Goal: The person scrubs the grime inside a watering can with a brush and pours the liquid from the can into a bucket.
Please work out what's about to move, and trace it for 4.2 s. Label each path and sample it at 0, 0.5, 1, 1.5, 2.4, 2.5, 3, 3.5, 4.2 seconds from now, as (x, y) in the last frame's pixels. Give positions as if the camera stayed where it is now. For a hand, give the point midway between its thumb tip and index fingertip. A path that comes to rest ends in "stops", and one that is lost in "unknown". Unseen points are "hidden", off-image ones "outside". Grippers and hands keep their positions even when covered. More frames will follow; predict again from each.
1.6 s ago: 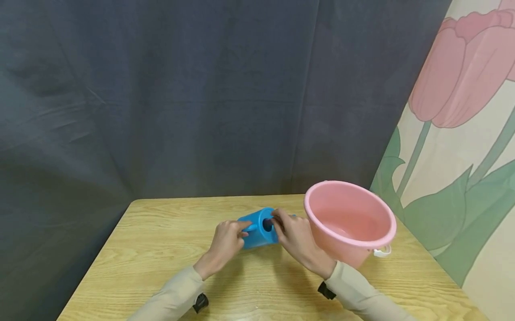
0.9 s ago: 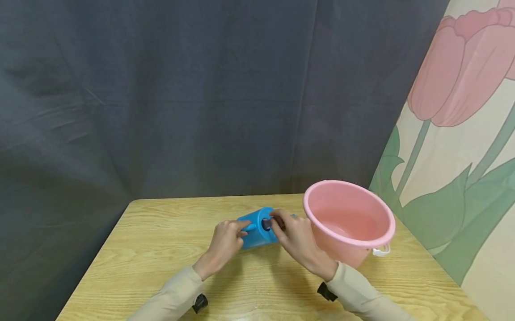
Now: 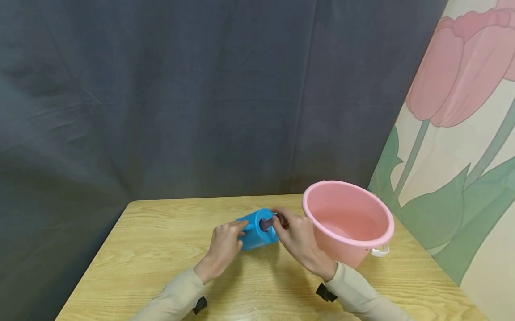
right hand: (279, 214) (281, 213) (284, 211) (283, 214) (280, 229) stops

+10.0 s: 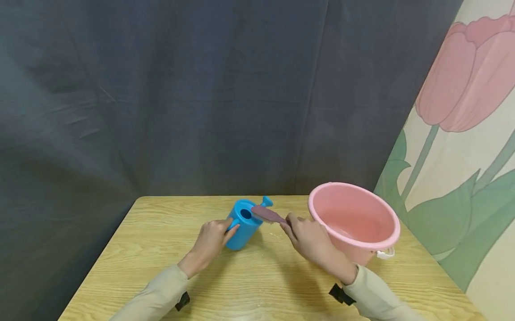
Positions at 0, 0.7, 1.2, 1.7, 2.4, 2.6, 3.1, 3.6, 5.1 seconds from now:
purple scrub brush: (284, 222) (285, 225) (287, 229) (290, 233) (289, 243) (289, 244) (292, 245) (292, 246) (294, 254)
right hand: (291, 226) (293, 233) (294, 233) (296, 236) (297, 245) (296, 246) (296, 249) (300, 252) (301, 258)

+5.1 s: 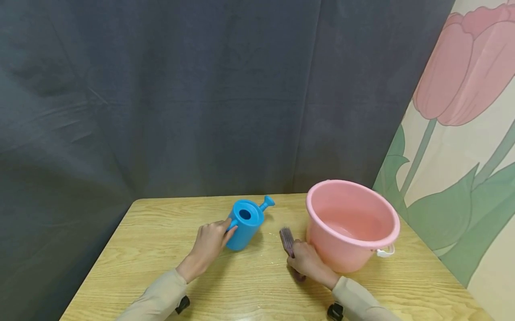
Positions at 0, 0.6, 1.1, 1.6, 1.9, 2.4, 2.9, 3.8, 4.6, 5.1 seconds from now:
blue watering can: (244, 226) (244, 225) (244, 225) (244, 225) (245, 225) (246, 218) (247, 218) (253, 216) (255, 213) (264, 206)
left hand: (240, 230) (240, 230) (239, 231) (239, 229) (241, 228) (242, 223) (242, 223) (246, 220) (250, 215) (257, 210)
right hand: (299, 258) (299, 257) (300, 257) (299, 253) (297, 249) (294, 245) (317, 227) (341, 222) (362, 218) (371, 226)

